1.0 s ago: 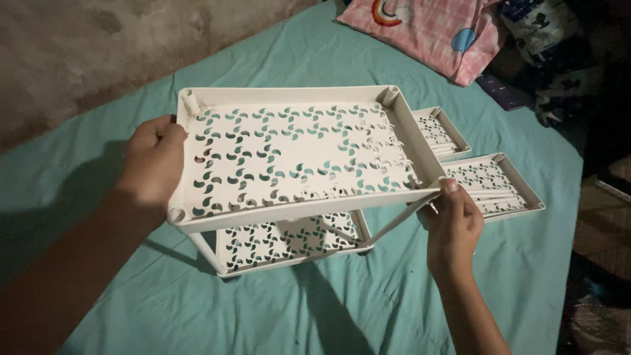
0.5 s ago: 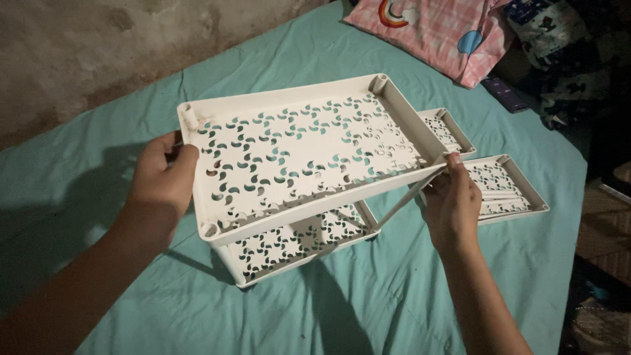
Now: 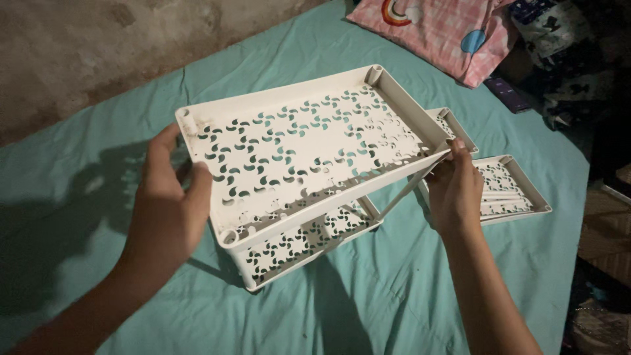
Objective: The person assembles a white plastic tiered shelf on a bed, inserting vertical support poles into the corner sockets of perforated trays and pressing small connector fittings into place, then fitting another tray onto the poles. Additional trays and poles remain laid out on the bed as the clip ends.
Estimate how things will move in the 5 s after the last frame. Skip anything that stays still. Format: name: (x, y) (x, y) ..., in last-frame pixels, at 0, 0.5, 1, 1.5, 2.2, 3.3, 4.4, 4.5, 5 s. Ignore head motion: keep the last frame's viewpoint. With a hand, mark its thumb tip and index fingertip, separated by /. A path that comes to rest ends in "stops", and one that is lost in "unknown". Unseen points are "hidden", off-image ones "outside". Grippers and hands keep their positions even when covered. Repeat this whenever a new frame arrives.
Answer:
left hand: (204, 169)/(180, 129) (234, 278)/(252, 249) (223, 263)/(244, 222) (233, 263)/(247, 232) (245, 280)/(264, 246) (281, 267)/(302, 244) (220, 225)/(223, 204) (226, 230)/(228, 210) (280, 251)/(286, 245)
right hand: (462, 142)/(439, 144) (464, 142)/(431, 144) (423, 176)/(452, 150) (376, 202)/(422, 169) (317, 235)/(380, 193) (325, 255)/(346, 213) (317, 266)/(351, 237) (324, 262)/(359, 230) (398, 240)/(412, 208)

